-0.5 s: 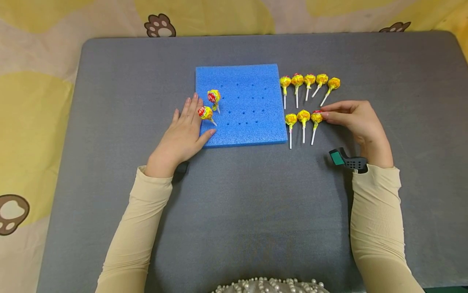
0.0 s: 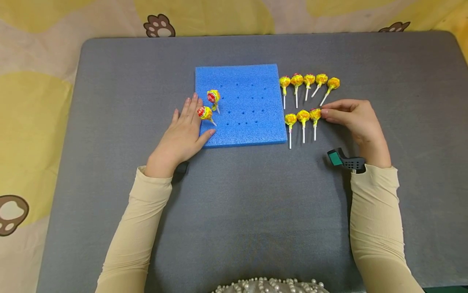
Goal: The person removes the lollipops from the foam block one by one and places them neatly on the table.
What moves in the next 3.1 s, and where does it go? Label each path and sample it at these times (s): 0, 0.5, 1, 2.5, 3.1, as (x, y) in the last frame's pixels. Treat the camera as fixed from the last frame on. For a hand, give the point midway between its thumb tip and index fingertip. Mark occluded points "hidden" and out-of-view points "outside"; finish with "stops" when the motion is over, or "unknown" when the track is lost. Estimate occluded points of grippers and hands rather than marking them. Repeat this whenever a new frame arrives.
right hand: (318, 111) (314, 115) (314, 117) (300, 102) (266, 99)

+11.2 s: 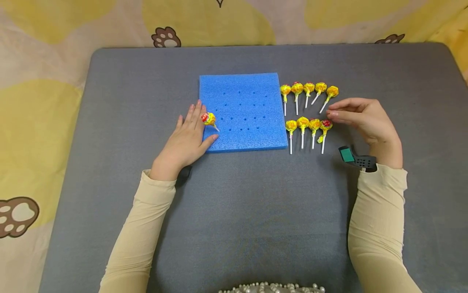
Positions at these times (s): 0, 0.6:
right hand: (326, 112) (275, 121)

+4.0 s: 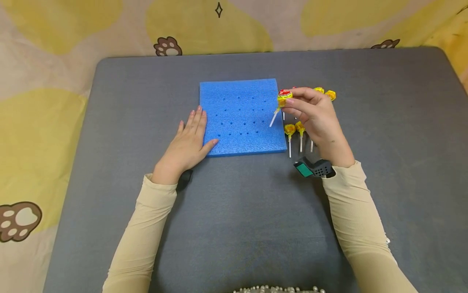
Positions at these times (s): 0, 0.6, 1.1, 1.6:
yellow and red wrapped lollipop: (282, 103) (322, 100) (335, 112) hidden
right hand: (284, 96) (325, 92) (339, 103) unknown

